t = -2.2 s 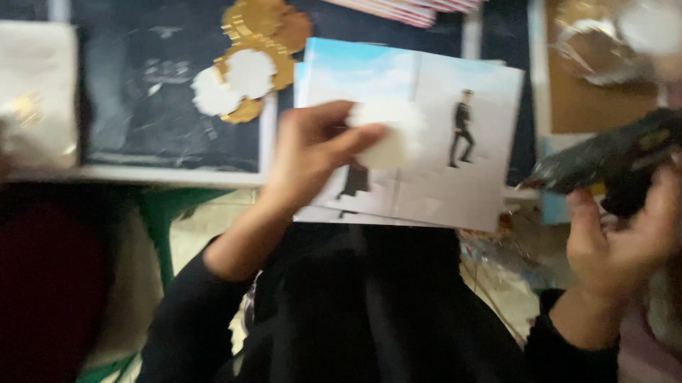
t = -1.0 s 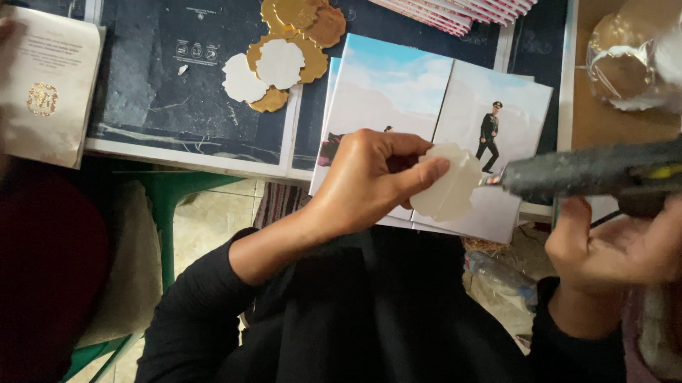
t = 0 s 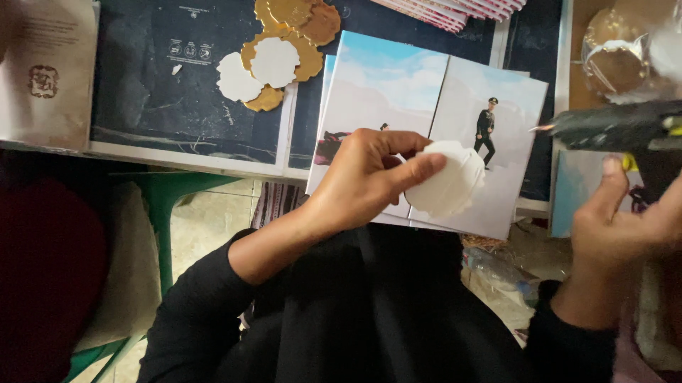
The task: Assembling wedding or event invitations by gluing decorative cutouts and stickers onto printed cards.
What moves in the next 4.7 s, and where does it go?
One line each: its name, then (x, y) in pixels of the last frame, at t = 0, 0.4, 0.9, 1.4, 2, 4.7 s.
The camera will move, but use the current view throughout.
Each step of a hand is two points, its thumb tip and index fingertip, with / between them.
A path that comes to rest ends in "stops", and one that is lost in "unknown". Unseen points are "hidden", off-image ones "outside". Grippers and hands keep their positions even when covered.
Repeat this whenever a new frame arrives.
dark grey hot glue gun: (639, 133) (640, 181) (640, 181) (640, 181) (640, 181) (598, 176)
gold scalloped seal with white back: (445, 179) (487, 200) (456, 139) (437, 138) (431, 136) hidden
gold scalloped seal with white back: (274, 62) (274, 62) (274, 62) (274, 62) (274, 62) (420, 131)
invitation card printed with a couple: (429, 135) (429, 135) (444, 136) (438, 134) (432, 136) hidden
left hand: (439, 163)/(439, 168) (455, 181)/(462, 188) (405, 165)/(419, 115) (414, 205)/(432, 136) (406, 193)/(416, 119) (409, 118)/(402, 127)
right hand: (619, 178)/(659, 164) (536, 171)/(535, 139) (478, 129)/(478, 118) (457, 129)/(460, 117) (459, 121)/(470, 96) (542, 191)/(608, 163)

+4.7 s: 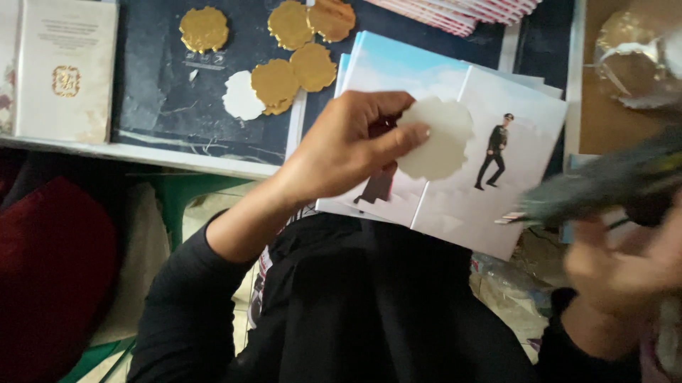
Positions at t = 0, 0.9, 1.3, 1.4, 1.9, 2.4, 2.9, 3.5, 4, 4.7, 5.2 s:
dark grey hot glue gun: (629, 186) (610, 173) (629, 193) (611, 203) (640, 191) outside (640, 167) (640, 167) (640, 167) (640, 167) hidden
gold scalloped seal with white back: (434, 138) (451, 194) (449, 188) (450, 186) (454, 193) (453, 165) (489, 200) (449, 147) (436, 144) (435, 138) (438, 133)
left hand: (423, 123)/(415, 132) (452, 181)/(450, 185) (445, 177)/(448, 177) (446, 172)/(451, 172) (449, 177)/(455, 180) (436, 167)/(444, 166) (464, 193)/(470, 201) (397, 183)/(419, 126) (399, 182)/(425, 142) (403, 178)/(420, 141) (271, 78)/(261, 51)
right hand: (566, 198)/(640, 169) (592, 179)/(644, 157) (593, 189)/(649, 176) (593, 199)/(643, 182) (638, 192)/(662, 177) (661, 177)/outside (515, 199)/(507, 174) (466, 124)/(468, 113) (454, 121)/(457, 105) (451, 119)/(451, 109) unknown

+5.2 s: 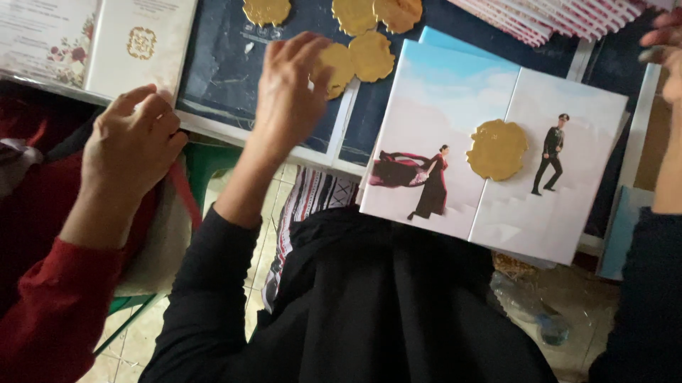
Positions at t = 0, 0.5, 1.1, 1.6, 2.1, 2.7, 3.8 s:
dark grey hot glue gun: hidden hidden outside (673, 222) (668, 210) (679, 227) hidden
gold scalloped seal with white back: (334, 66) (327, 49) (472, 114) (530, 166) (534, 192) (532, 184) (561, 209)
left hand: (333, 69)/(329, 40) (327, 52)/(322, 27) (459, 108)/(450, 55) (512, 151)/(505, 146) (521, 177)/(512, 174) (516, 169)/(511, 161) (519, 197)/(514, 209)

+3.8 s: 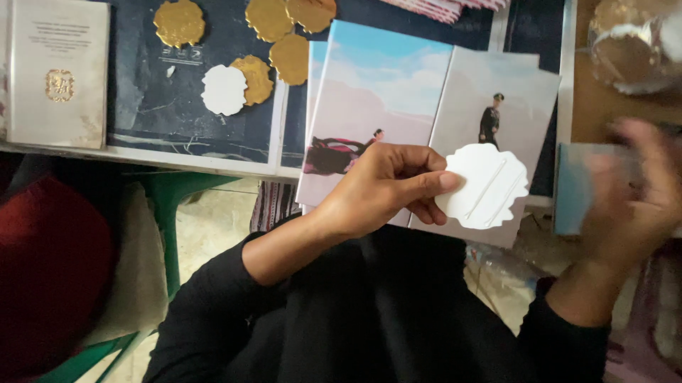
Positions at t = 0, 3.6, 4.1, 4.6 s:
dark grey hot glue gun: hidden hidden (609, 144) (627, 129)
gold scalloped seal with white back: (271, 17) (371, 60) (457, 141) (457, 161)
left hand: (450, 180)/(452, 191) (349, 76)/(342, 29) (446, 135)/(438, 131) (448, 158)/(441, 157)
right hand: (593, 156)/(621, 138) (650, 189)/(636, 181) (580, 168)/(636, 144) (611, 148)/(672, 123)

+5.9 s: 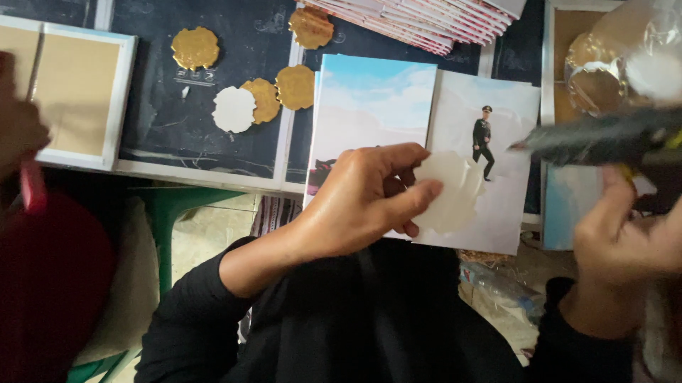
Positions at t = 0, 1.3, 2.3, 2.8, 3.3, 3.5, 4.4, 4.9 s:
dark grey hot glue gun: (629, 138) (608, 177) (608, 177) (608, 177) (608, 177) (608, 177) (628, 191) (569, 184)
gold scalloped seal with white back: (445, 191) (419, 151) (421, 151) (421, 151) hidden hidden hidden hidden
gold scalloped seal with white back: (195, 49) (195, 49) (195, 49) (195, 49) (195, 49) (200, 44) (429, 146) (430, 177)
left hand: (435, 185)/(434, 175) (396, 217)/(414, 149) (387, 129)/(384, 89) unknown
right hand: (615, 172)/(648, 156) (434, 141)/(443, 126) (495, 77)/(494, 75) unknown

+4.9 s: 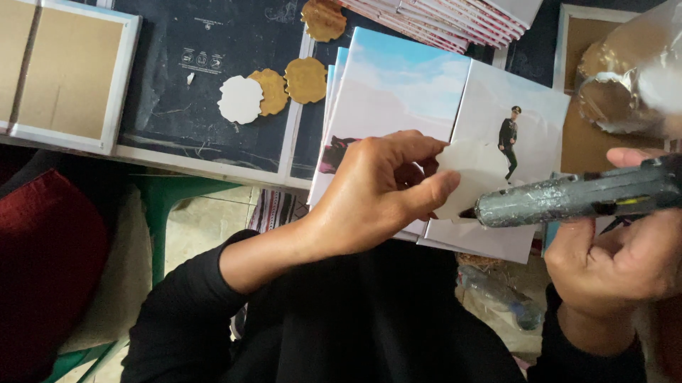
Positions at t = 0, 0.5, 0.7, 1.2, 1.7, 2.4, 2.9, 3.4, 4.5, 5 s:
dark grey hot glue gun: (597, 197) (629, 173) (629, 209) (629, 206) (669, 148) (653, 183) stops
gold scalloped seal with white back: (469, 181) (471, 212) (467, 194) (469, 197) (483, 202) (498, 212) (454, 144) (448, 144) (458, 140) hidden
gold scalloped seal with white back: (240, 99) (240, 99) (240, 99) (240, 99) (240, 99) (240, 99) (240, 99) (240, 99) (225, 99) (190, 71)
left hand: (454, 179)/(454, 161) (454, 208)/(458, 196) (450, 192)/(452, 180) (452, 193)/(454, 178) (463, 196)/(469, 183) (469, 195)/(479, 202) (426, 212)/(451, 135) (426, 220)/(441, 143) (242, 114)/(216, 69) (180, 99)/(196, 75)
right hand: (571, 173)/(620, 169) (624, 172)/(657, 160) (610, 183)/(654, 169) (615, 192)/(653, 176) (661, 182)/outside (531, 186)/(515, 173) (479, 130)/(478, 121) (469, 130)/(469, 119) unknown

